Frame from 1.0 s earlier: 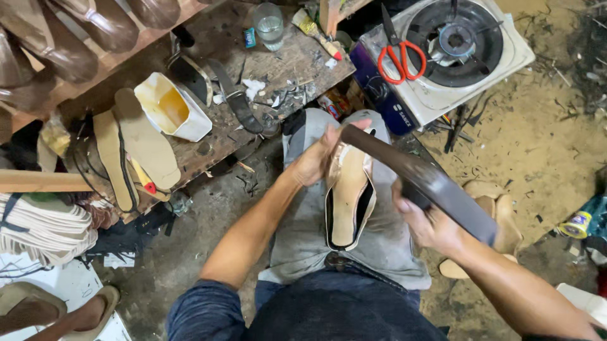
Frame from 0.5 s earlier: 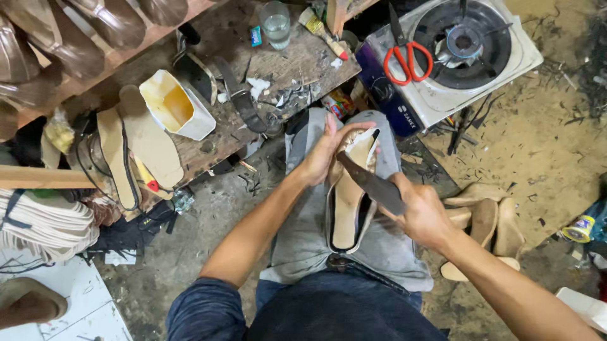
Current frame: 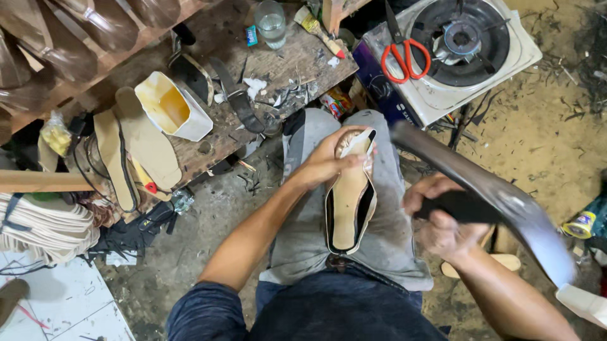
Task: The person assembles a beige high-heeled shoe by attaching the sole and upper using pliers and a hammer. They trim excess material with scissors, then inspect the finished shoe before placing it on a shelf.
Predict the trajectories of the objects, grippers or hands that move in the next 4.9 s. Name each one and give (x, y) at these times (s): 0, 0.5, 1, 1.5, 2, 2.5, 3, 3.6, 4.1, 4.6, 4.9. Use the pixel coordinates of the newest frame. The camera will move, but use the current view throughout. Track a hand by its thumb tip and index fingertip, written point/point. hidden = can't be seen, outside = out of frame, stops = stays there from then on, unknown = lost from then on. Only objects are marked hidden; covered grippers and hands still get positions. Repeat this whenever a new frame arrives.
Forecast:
beige shoe on a last: (350, 191) (347, 199) (344, 201) (350, 135) (353, 142) (357, 141) (359, 137) (362, 138) (375, 125) (370, 140) (361, 159)
black-handled cobbler's hammer: (469, 201) (384, 157) (405, 186) (381, 278) stops
left hand: (352, 151)/(368, 133) (358, 157)/(360, 126) (352, 169)/(348, 140) (377, 149)/(376, 106) (392, 149)/(405, 106) (395, 151)/(411, 109) (394, 145)/(413, 105) (406, 137)/(419, 107) (381, 118)/(379, 74) (377, 127)/(371, 81) (363, 143)/(354, 102)
right hand: (413, 202)/(411, 184) (381, 171)/(383, 168) (394, 199)/(393, 204) (403, 233)/(411, 229) (421, 148)/(408, 143) (421, 147)/(415, 150) (415, 141)/(410, 143) (429, 144)/(420, 146) (409, 154)/(409, 153) (399, 172)/(398, 162) (399, 158)/(403, 147)

